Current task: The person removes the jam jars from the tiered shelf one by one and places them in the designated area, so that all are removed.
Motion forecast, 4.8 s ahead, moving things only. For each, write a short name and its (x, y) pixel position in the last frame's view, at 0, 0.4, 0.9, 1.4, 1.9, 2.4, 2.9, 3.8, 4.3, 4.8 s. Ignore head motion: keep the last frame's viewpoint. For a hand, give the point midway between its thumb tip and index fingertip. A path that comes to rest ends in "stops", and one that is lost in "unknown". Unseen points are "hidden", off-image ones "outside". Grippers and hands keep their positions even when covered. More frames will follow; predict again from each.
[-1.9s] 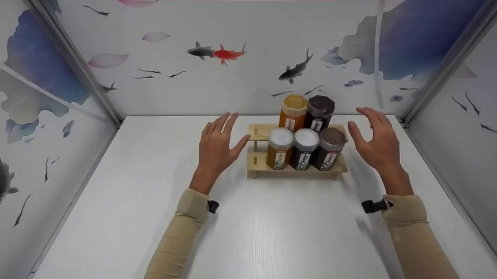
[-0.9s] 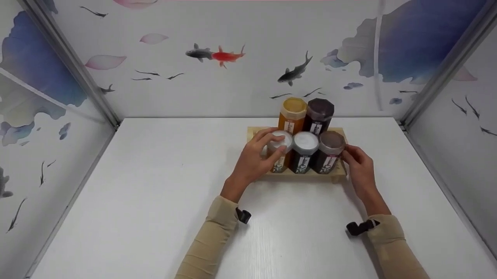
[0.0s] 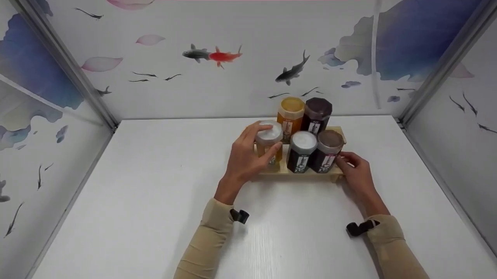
orange jam jar with white lid: (269, 143) (234, 124) (222, 133) (229, 142) (231, 142) stops
black jam jar with white lid: (301, 152) (301, 152) (301, 152) (301, 152) (301, 152) (301, 152) (301, 152) (302, 155) (296, 153) (260, 132)
left hand: (279, 137) (242, 119) (232, 127) (236, 135) (237, 134) (236, 132) (276, 133) (312, 156) (306, 151) (270, 129)

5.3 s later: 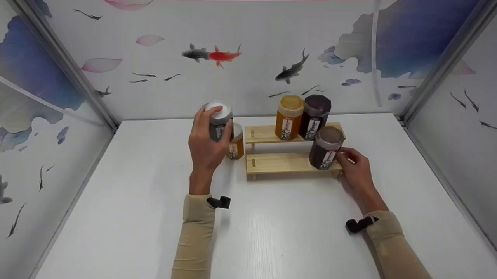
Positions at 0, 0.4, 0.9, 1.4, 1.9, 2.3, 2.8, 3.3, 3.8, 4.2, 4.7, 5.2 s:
black jam jar with white lid: (220, 122) (206, 132) (211, 142) stops
dark red jam jar with brown lid: (326, 148) (326, 148) (326, 148) (326, 148) (326, 148) (326, 148) (326, 148) (328, 151) (325, 155) (306, 151) (263, 144) (235, 146)
left hand: (229, 117) (216, 125) (219, 136) (218, 135) (251, 126) (314, 152) (331, 149) (335, 152) (332, 155) (313, 152) (270, 138) (242, 142)

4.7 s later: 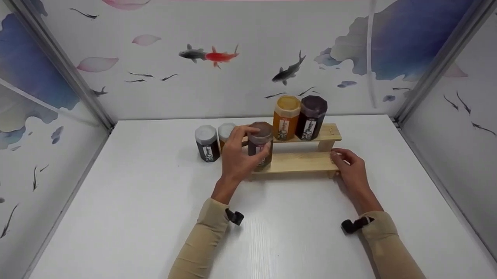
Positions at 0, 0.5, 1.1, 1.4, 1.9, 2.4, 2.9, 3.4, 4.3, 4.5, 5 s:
dark red jam jar with brown lid: (260, 144) (232, 146) (231, 158) stops
orange jam jar with yellow lid: (286, 118) (286, 118) (286, 118) (286, 118) (286, 118) (286, 118) (286, 118) (286, 118) (282, 124) (276, 126) (243, 123)
left hand: (267, 138) (239, 142) (240, 152) (239, 153) (240, 154) (241, 154) (259, 142) (288, 119) (289, 123) (283, 125) (250, 122)

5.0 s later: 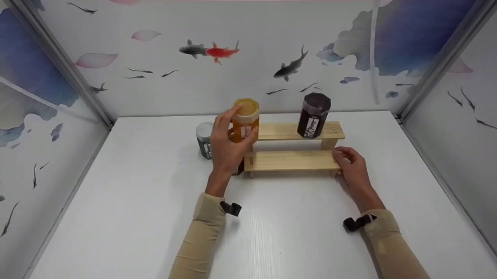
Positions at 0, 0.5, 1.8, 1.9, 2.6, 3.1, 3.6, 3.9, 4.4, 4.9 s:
orange jam jar with yellow lid: (245, 121) (214, 123) (209, 159) (208, 157) stops
dark purple jam jar with dark lid: (314, 115) (314, 115) (314, 115) (314, 115) (314, 115) (314, 115) (314, 115) (314, 115) (309, 116) (297, 126)
left hand: (252, 119) (220, 119) (214, 151) (214, 152) (216, 151) (246, 136) (304, 125) (317, 117) (316, 117) (305, 129)

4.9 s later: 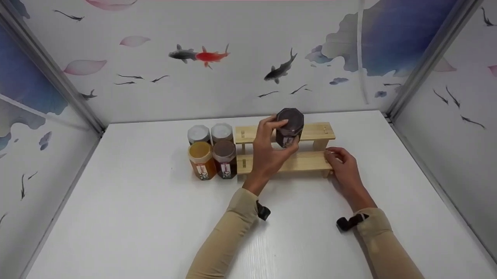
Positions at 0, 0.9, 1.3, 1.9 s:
dark purple jam jar with dark lid: (289, 128) (223, 129) (189, 133) (164, 147)
left hand: (296, 130) (229, 127) (194, 130) (167, 143)

